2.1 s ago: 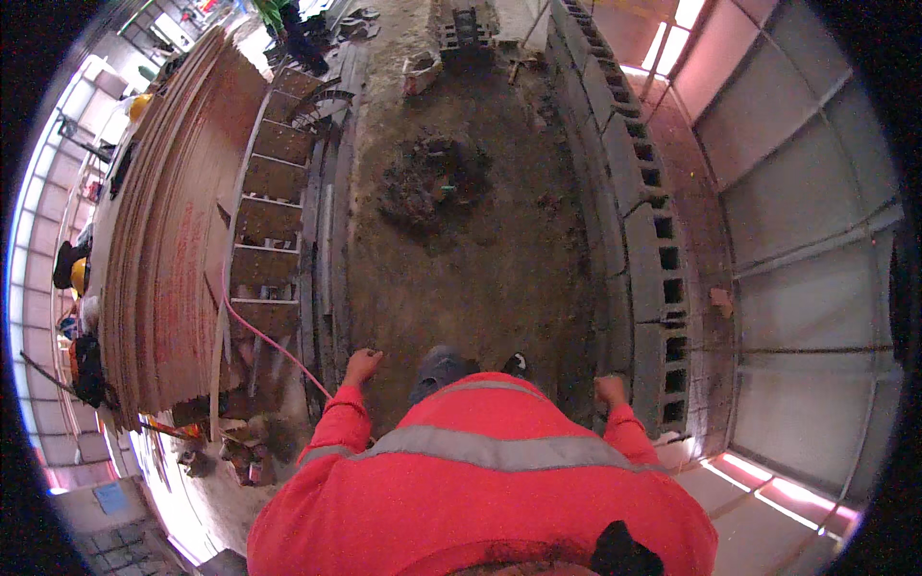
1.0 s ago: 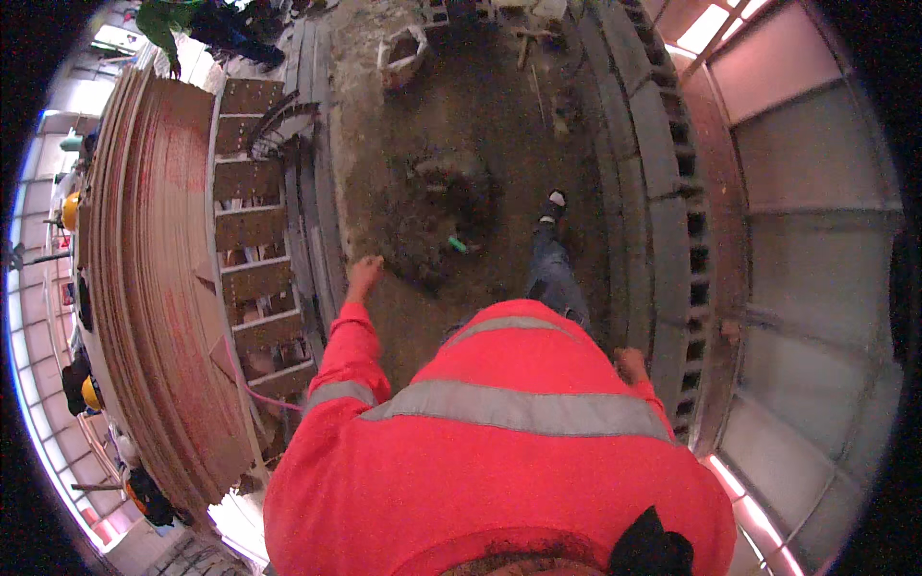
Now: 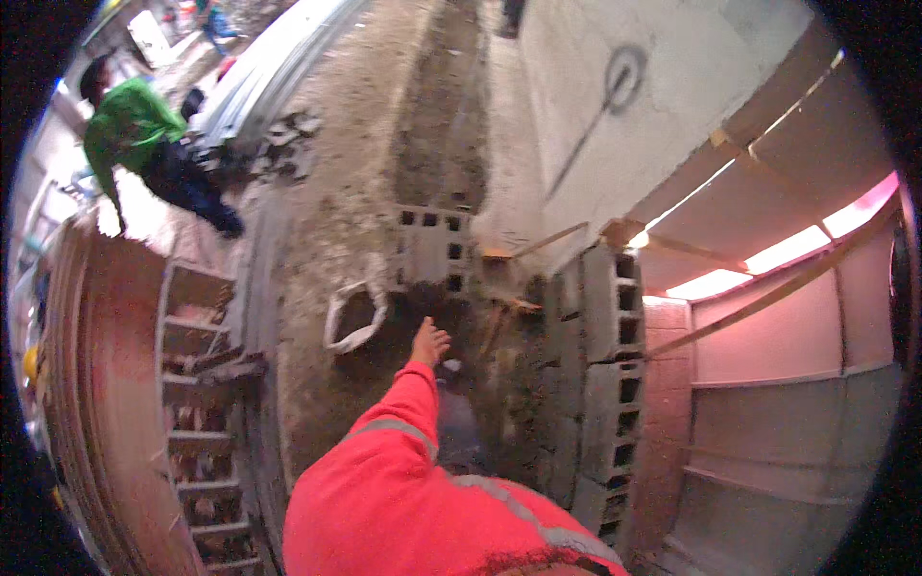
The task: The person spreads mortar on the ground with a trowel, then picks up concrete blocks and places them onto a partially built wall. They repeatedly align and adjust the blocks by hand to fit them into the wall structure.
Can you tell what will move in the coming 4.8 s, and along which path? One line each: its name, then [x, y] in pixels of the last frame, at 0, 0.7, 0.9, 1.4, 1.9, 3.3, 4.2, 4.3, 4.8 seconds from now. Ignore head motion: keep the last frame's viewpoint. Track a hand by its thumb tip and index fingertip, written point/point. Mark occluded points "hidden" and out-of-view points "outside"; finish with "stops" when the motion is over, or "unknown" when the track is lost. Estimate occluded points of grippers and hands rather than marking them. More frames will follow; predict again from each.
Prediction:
gray concrete block: [426, 256] [430, 266] [434, 268] [416, 247] [493, 294] outside outside outside outside
left hand: [429, 315]/[437, 324] [427, 283]/[434, 287] [415, 282]/[423, 276] [401, 265]/[408, 271] [468, 283]/[468, 295] outside outside outside outside
right hand: [592, 517]/[587, 524] [607, 458]/[602, 469] [601, 457]/[595, 468] [528, 526]/[524, 531] [428, 547]/[426, 548] [376, 515]/[376, 512] outside outside outside

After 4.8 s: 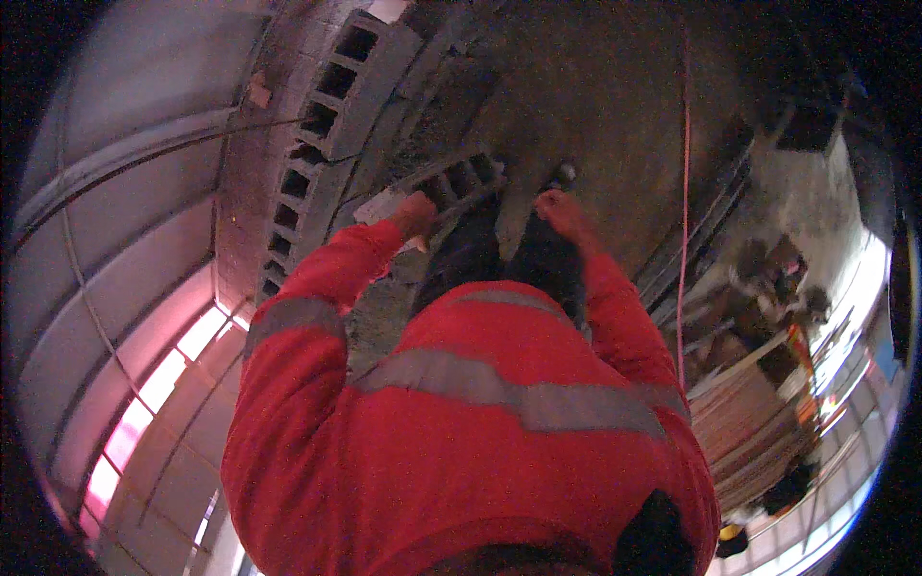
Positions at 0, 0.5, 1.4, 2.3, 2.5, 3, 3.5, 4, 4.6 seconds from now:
gray concrete block: [431, 199] [530, 105] outside outside outside outside stops
left hand: [414, 250]/[413, 227] [520, 160]/[517, 135] outside [396, 11]/[395, 10] [393, 4]/[392, 3] [393, 7]/[394, 8] [390, 11]/[392, 8] stops
right hand: [533, 199]/[534, 195] [555, 95]/[544, 99] outside outside outside outside outside stops

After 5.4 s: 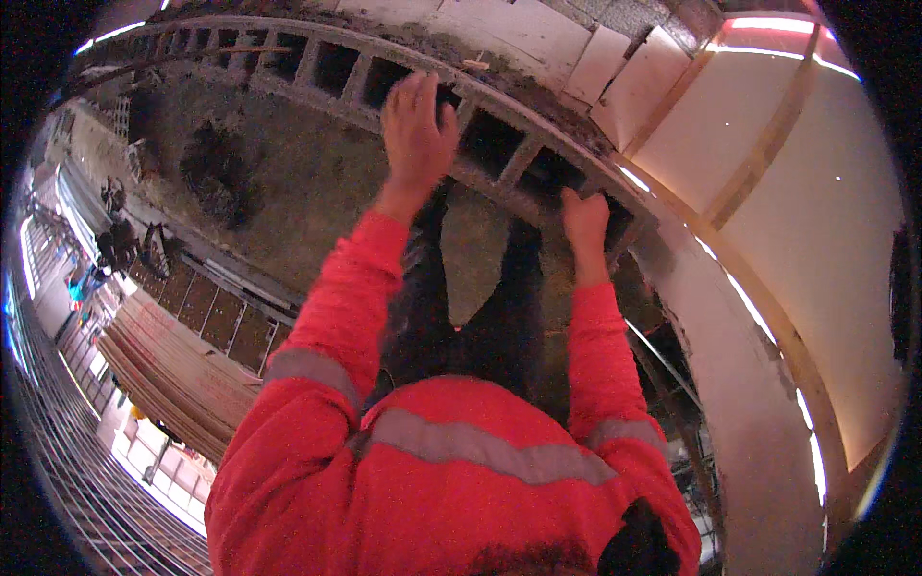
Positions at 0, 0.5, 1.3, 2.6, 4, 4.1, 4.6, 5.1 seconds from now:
left hand: [453, 108]/[437, 77] [461, 65]/[460, 60] [425, 53]/[413, 45] [492, 170]/[472, 160] [496, 163]/[474, 150] [496, 166]/[476, 153] [487, 175]/[474, 170] [475, 170]/[462, 169]
right hand: [565, 193]/[578, 201] [558, 193]/[570, 197] [556, 192]/[569, 205] [605, 239]/[614, 245] [614, 224]/[615, 226] [611, 224]/[613, 224] [604, 233]/[608, 240] [595, 232]/[601, 233]

